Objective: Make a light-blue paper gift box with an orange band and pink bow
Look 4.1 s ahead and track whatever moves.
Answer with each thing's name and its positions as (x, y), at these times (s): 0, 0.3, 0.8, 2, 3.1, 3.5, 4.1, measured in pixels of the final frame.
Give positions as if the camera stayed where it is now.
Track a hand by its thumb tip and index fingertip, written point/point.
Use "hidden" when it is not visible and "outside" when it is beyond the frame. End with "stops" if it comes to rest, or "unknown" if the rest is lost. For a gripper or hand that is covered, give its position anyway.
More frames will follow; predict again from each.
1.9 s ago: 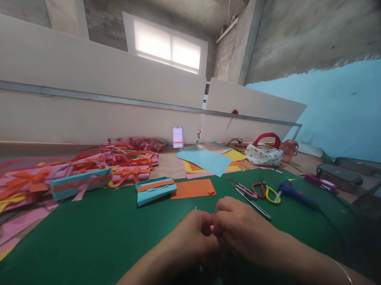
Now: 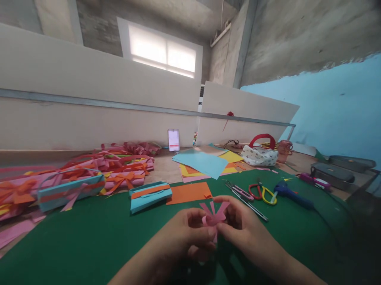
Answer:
pink paper bow: (214, 219) (216, 222) (212, 224) (209, 224) (212, 231) stops
left hand: (221, 232)/(218, 224) (222, 231)/(218, 221) (220, 235)/(216, 229) (216, 243)/(208, 230) (217, 219)/(208, 232) (216, 220)/(209, 233) (218, 229)/(212, 236)
right hand: (217, 223)/(213, 203) (216, 228)/(211, 208) (216, 232)/(210, 208) (207, 230)/(205, 213) (214, 224)/(210, 210) (213, 226)/(209, 210) (216, 221)/(213, 208)

